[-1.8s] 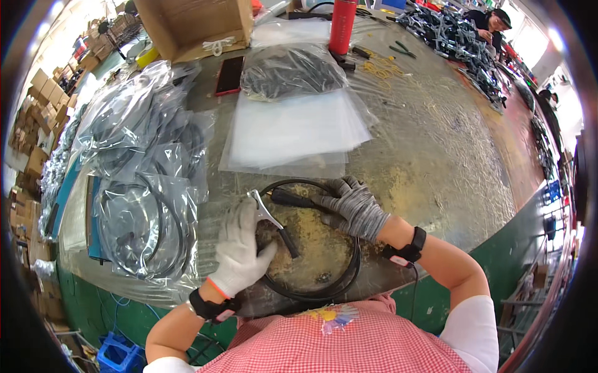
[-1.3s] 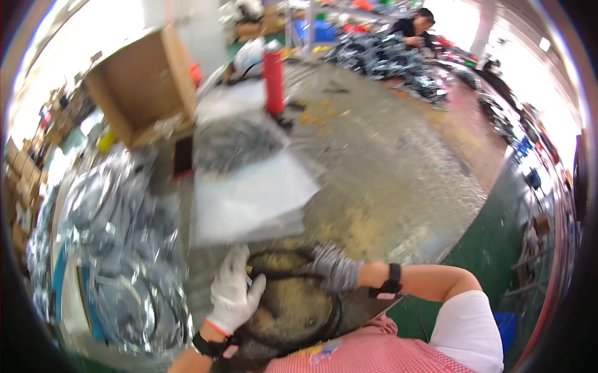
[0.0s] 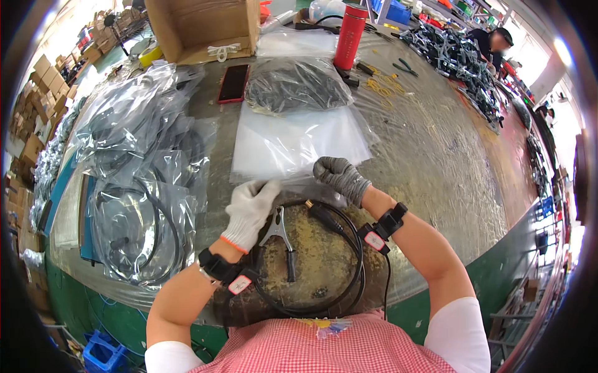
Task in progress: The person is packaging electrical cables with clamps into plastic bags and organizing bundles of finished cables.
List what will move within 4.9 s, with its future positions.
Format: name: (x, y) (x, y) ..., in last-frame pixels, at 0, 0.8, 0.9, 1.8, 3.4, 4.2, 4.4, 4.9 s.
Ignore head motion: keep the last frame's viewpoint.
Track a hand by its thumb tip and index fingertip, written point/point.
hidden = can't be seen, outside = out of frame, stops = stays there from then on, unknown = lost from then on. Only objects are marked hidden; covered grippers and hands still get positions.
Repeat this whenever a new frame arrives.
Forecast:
coiled black cable with clamp: (308, 254) (308, 254) (308, 254) (306, 266) (297, 236) (271, 233) (277, 226) (284, 164)
clear plastic bag: (297, 149) (306, 144) (309, 143) (310, 194) (271, 191) (258, 198) (268, 192) (282, 174)
short black handle sleeve: (292, 266) (292, 266) (292, 266) (292, 266) (329, 248) (363, 195) (324, 224) hidden
left hand: (276, 181)/(278, 189) (243, 151)/(241, 139) (230, 158)/(225, 149) (272, 257)/(271, 220) (234, 226)/(253, 230) (215, 206)/(230, 209) (216, 208)/(234, 204) (169, 165)/(216, 207)
right hand: (311, 171)/(311, 173) (339, 176)/(342, 161) (348, 170)/(355, 161) (346, 218)/(335, 220) (343, 250)/(336, 236) (363, 205)/(362, 190) (325, 225)/(328, 209) (408, 115)/(424, 123)

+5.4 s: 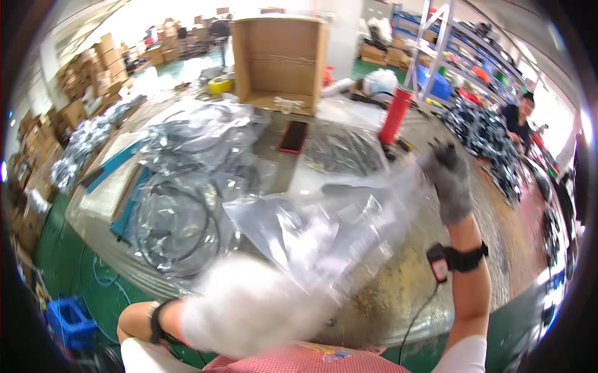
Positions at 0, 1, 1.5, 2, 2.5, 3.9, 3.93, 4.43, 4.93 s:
coiled black cable with clamp: (332, 228) (319, 265) (327, 269) (320, 291) (320, 291) (318, 278) (318, 278) (320, 282) (324, 280)
clear plastic bag: (322, 233) (320, 269) (332, 274) (324, 293) (324, 293) (323, 280) (323, 280) (325, 284) (328, 284)
bagged coiled black cable: (192, 140) (202, 135) (290, 201) (317, 242) (309, 245) (322, 250) stops
left hand: (302, 302)/(305, 291) (214, 151)/(210, 141) (303, 223)/(307, 216) (350, 285)/(342, 283) (355, 308)/(355, 298) (273, 239)/(271, 230) (273, 239)/(271, 230) (269, 243)/(271, 232) (270, 244)/(271, 230)
right hand: (424, 163)/(427, 167) (395, 263)/(403, 260) (379, 262)/(373, 260) (359, 289)/(360, 278) (328, 269)/(322, 258) (338, 280)/(333, 259) (337, 280)/(332, 260) (332, 271)/(328, 251) (334, 257)/(327, 256)

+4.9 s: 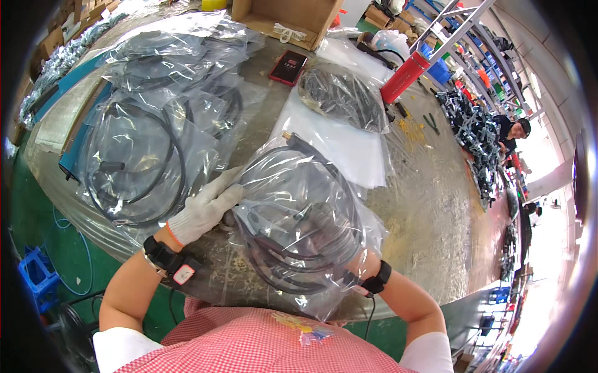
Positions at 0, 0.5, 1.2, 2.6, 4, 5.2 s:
coiled black cable with clamp: (294, 238) (297, 239) (299, 243) (380, 182) hidden hidden
clear plastic bag: (303, 245) (305, 246) (314, 250) (402, 197) hidden hidden
bagged coiled black cable: (299, 205) (300, 208) (296, 229) (355, 157) (190, 45) hidden
left hand: (238, 190)/(240, 171) (247, 189)/(251, 172) (262, 208)/(263, 179) (338, 229)/(329, 184) (265, 177)/(274, 159) (278, 236)/(287, 207)
right hand: (312, 213)/(301, 210) (279, 226)/(279, 201) (411, 264)/(410, 244) (472, 105)/(478, 120) (380, 302)/(382, 301) (367, 300)/(368, 293)

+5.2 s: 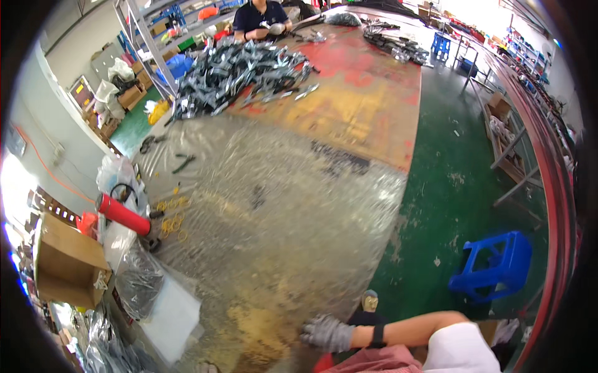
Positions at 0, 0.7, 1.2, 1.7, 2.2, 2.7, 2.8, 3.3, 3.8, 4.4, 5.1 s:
bundle of black cables with clamps: (397, 45) (397, 45) (397, 45) (397, 45) (397, 45) (382, 43) (382, 42) (385, 42) (374, 58) (374, 58) (379, 63)
black cable with metal clamp: hidden hidden hidden hidden hidden hidden hidden (413, 57) (404, 74) (409, 62) hidden
left hand: outside/(209, 364) (398, 174)/(387, 163) (440, 99)/(438, 103) (408, 74)/(412, 77) (394, 64)/(389, 70) (395, 61)/(394, 68) (396, 58)/(394, 64) (398, 63)/(397, 61) (417, 86)/(407, 85) (420, 68)/(411, 67) (407, 67)/(408, 68)
right hand: (311, 344)/(307, 338) (484, 206)/(481, 208) (494, 189)/(493, 193) (463, 99)/(464, 103) (411, 56)/(412, 62) (404, 55)/(406, 64) (404, 54)/(404, 63) (387, 38)/(393, 48) (408, 69)/(406, 74) (399, 56)/(396, 59) (355, 54)/(352, 59)

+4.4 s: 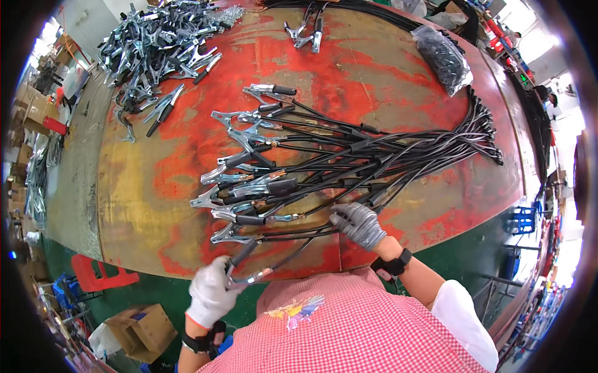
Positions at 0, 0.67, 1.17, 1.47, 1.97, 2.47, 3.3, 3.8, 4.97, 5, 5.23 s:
bundle of black cables with clamps: (346, 160) (330, 176) (336, 210) (309, 221) (236, 237) (153, 229) (102, 185) (119, 190) stops
black cable with metal clamp: hidden hidden hidden hidden hidden hidden hidden hidden (89, 223) (89, 222) (76, 211)
left hand: (244, 286)/(230, 267) (299, 247)/(308, 247) (280, 229)/(292, 221) (255, 242)/(264, 234) (186, 254)/(195, 249) (107, 246)/(115, 240) (70, 222)/(72, 221) (73, 229)/(78, 228) (65, 226)/(64, 219) (63, 227)/(62, 219) (53, 210)/(55, 203)
right hand: (333, 219)/(336, 210) (308, 121)/(315, 120) (309, 209)/(300, 210) (274, 228)/(267, 220) (183, 260)/(187, 238) (102, 240)/(108, 225) (74, 196)/(72, 188) (114, 226)/(119, 222) (88, 219)/(88, 215) (88, 219)/(89, 215) (74, 209)/(76, 206)

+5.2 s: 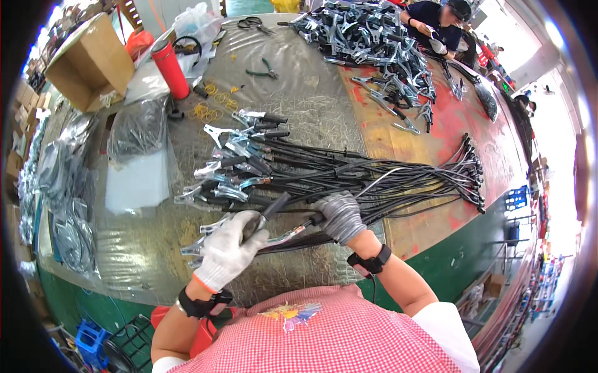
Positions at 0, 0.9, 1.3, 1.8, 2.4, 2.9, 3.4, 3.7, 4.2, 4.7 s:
bundle of black cables with clamps: (332, 182) (332, 182) (332, 182) (342, 208) (328, 229) (316, 229) stops
black cable with metal clamp: (313, 221) (316, 161) (309, 145) (318, 166) (309, 160) stops
black cable with metal clamp: hidden hidden hidden hidden (287, 208) (287, 201) (325, 188) (325, 195) (322, 189) (308, 189)
left hand: (263, 234)/(255, 219) (246, 192)/(249, 151) (236, 128)/(235, 127) (239, 147)/(239, 143) (234, 199)/(230, 180) (237, 196)/(231, 191) (266, 185)/(261, 168) (263, 196)/(250, 174) (277, 187)/(265, 175) (267, 207)/(269, 194)
right hand: (309, 220)/(314, 213) (261, 188)/(261, 179) (282, 198)/(276, 182) (272, 194)/(276, 192) (366, 194)/(367, 186) (297, 206)/(299, 193) (317, 199)/(323, 194) (318, 203)/(323, 200) (321, 203)/(325, 199) (301, 199)/(300, 186)

